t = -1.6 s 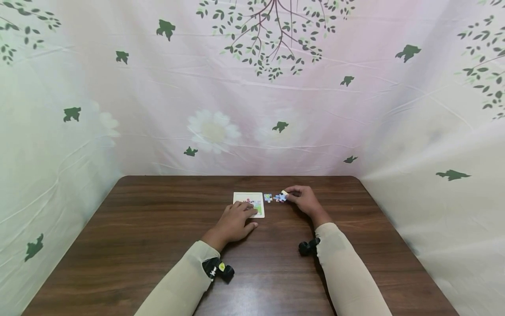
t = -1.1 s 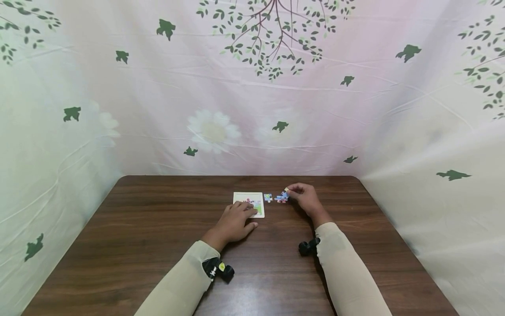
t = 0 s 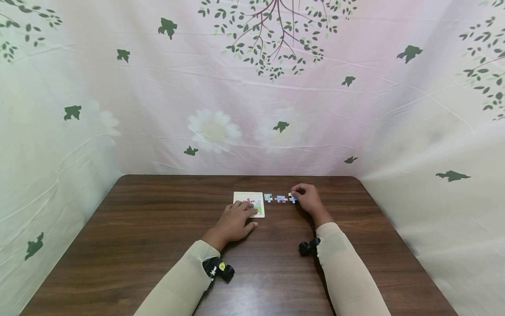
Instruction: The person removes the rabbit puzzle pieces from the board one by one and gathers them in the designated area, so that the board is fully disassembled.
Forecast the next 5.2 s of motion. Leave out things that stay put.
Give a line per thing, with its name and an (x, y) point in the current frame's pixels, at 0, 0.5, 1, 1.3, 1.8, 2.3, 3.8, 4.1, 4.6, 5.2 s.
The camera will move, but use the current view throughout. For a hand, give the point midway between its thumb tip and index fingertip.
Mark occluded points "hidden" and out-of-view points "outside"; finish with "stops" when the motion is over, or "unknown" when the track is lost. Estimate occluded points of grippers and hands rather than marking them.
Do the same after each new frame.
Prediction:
left hand: (262, 219) (262, 219) (262, 218) (261, 219) (262, 219) (259, 214) (242, 204) stops
right hand: (297, 193) (295, 198) (291, 197) (288, 198) (289, 193) (292, 189) (251, 195) (246, 200) stops

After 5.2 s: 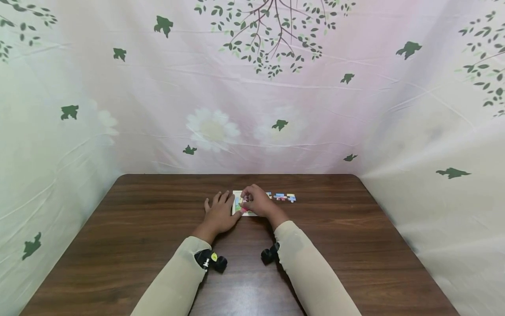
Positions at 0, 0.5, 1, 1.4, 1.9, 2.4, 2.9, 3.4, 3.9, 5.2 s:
pale green and yellow edge puzzle piece: (240, 202) (240, 202) (241, 200) (249, 196) (261, 197) (271, 199) (273, 202) (272, 204) (271, 205) hidden
right hand: (244, 203) (244, 203) (243, 202) (249, 197) (262, 199) (273, 201) (276, 203) (275, 205) (275, 208) (263, 200)

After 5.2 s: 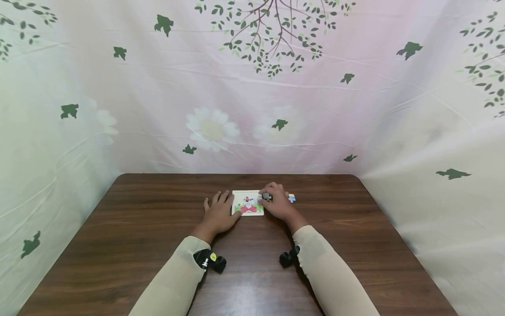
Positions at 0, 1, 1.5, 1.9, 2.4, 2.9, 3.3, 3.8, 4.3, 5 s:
white and pink rabbit face puzzle piece: (248, 202) (248, 202) (247, 202) (248, 201) (248, 200) (248, 200) (255, 198) (270, 198) (278, 200) (280, 203)
right hand: (262, 198) (250, 204) (250, 204) (251, 203) (251, 202) (252, 199) (259, 197) (274, 197) (284, 200) (287, 204)

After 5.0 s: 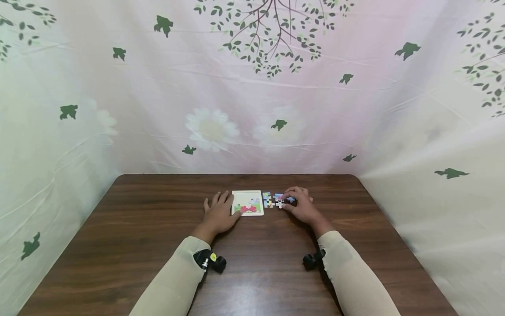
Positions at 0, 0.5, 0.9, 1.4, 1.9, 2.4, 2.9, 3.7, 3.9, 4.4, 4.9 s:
right hand: (286, 204) (287, 205) (287, 206) (287, 206) (287, 207) (287, 207) (288, 204) (270, 202) (265, 202) (261, 203) (263, 205)

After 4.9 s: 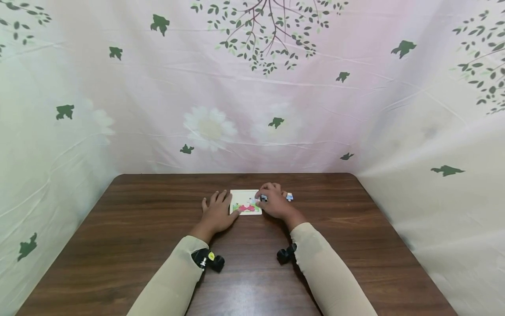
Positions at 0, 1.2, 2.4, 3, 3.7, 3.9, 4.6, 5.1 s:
light blue and green edge puzzle piece: (253, 201) (250, 196) (260, 191) (272, 193) (283, 198) stops
right hand: (259, 202) (255, 197) (266, 192) (279, 195) (292, 200) (293, 201) stops

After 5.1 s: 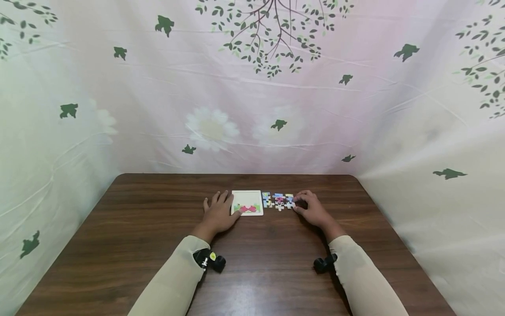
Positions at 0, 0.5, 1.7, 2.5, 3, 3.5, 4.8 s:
right hand: (298, 206) (298, 207) (299, 205) (284, 198) (263, 198) (247, 203) (243, 210)

